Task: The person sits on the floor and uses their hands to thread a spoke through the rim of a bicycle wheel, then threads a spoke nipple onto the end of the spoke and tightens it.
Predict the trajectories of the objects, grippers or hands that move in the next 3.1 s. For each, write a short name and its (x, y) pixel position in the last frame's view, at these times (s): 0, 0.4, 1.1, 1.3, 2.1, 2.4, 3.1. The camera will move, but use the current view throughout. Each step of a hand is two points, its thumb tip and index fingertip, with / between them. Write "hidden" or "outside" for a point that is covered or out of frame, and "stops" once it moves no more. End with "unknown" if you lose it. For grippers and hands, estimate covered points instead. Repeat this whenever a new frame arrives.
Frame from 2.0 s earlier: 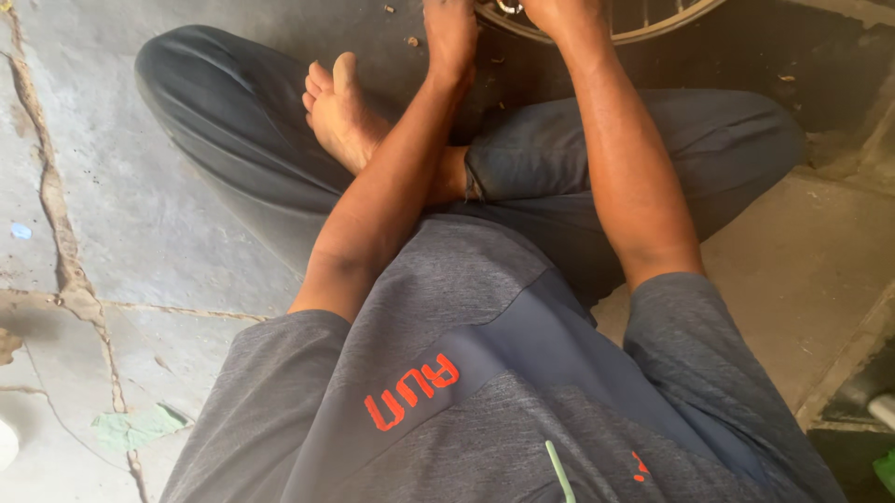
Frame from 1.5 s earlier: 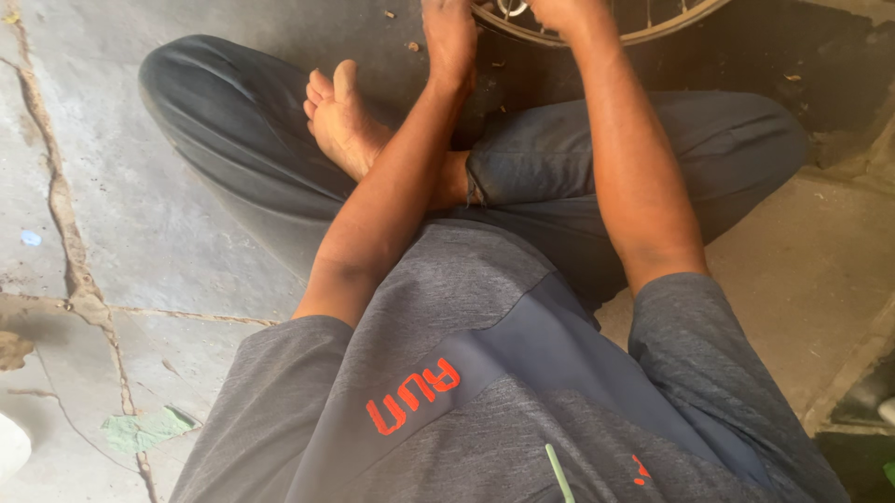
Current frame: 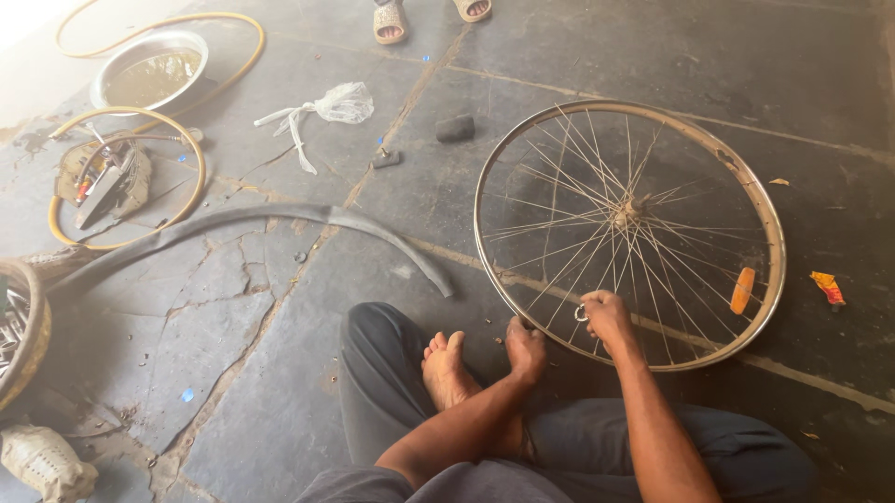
small metal spoke wrench: (582, 313) (568, 318) (559, 325) (561, 323) (559, 320) (562, 326) (562, 326)
left hand: (535, 330)/(530, 318) (549, 335)/(544, 320) (545, 336)/(539, 328) (547, 335)/(541, 328) (549, 334)/(544, 324) (550, 335)/(545, 327) (551, 339)/(544, 331)
right hand: (589, 301)/(581, 300) (574, 305)/(569, 307) (563, 314)/(564, 321) (571, 313)/(561, 315) (569, 305)/(567, 296) (561, 313)/(567, 314) (564, 314)/(562, 307)

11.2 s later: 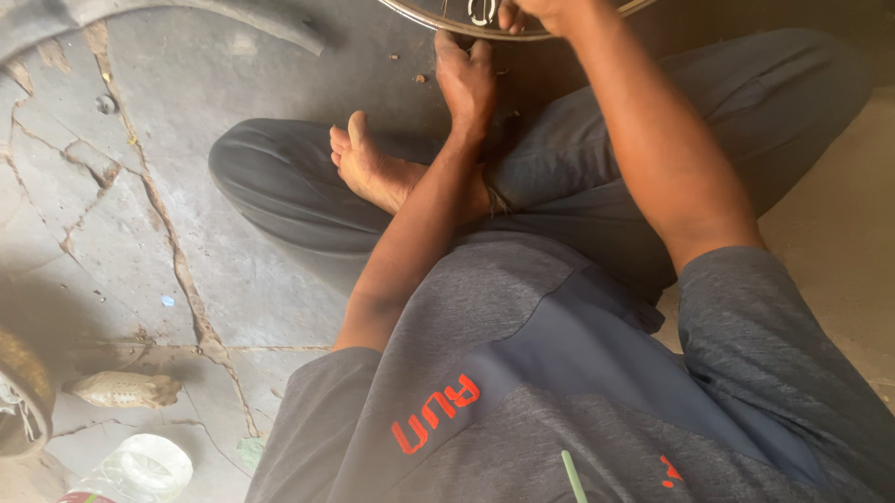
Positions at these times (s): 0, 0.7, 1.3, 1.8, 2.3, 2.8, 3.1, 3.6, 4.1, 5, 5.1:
spoked bicycle wheel: (475, 14) outside outside outside outside outside outside outside outside outside outside
small metal spoke wrench: (482, 13) outside outside outside outside outside outside outside outside outside outside
left hand: (478, 41)/(463, 27) (490, 15)/outside (492, 11)/(481, 10) (490, 9)/(484, 3) (484, 2)/(480, 1) (490, 8)/(478, 2) (493, 1)/(487, 7) (492, 3)/(485, 7) (484, 3)/(499, 0) (480, 0)/outside (483, 1)/outside
right hand: outside/(494, 15) outside outside outside outside outside outside outside outside outside outside

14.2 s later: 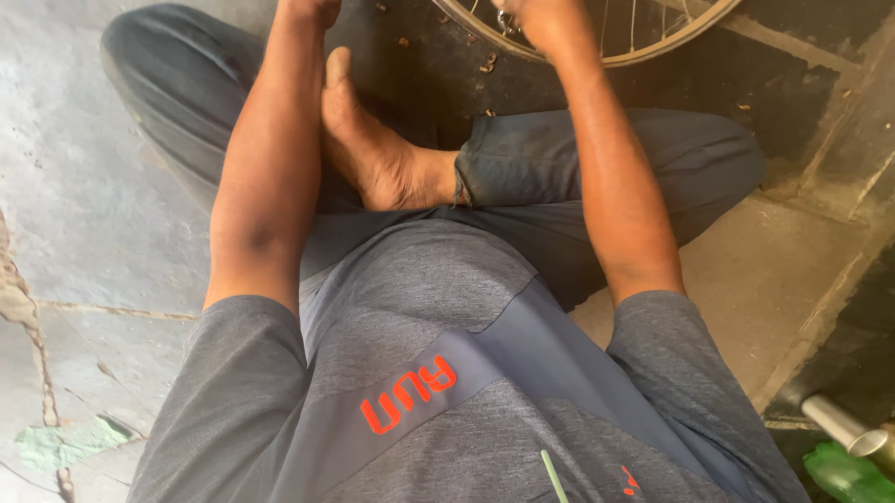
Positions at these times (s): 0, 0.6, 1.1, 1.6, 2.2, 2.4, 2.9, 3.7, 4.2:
spoked bicycle wheel: (608, 21) (564, 31) outside outside (536, 21) (540, 31) (505, 40) (468, 7) outside
small metal spoke wrench: (506, 21) (500, 34) (495, 44) (481, 18) hidden hidden hidden hidden hidden
right hand: outside/(514, 7) (487, 14)/(516, 17) (484, 31)/(501, 48) (478, 2)/(488, 12) (483, 17)/(494, 27) outside/(512, 7) (506, 5)/(508, 17) outside/(515, 1) (484, 13)/(491, 15)

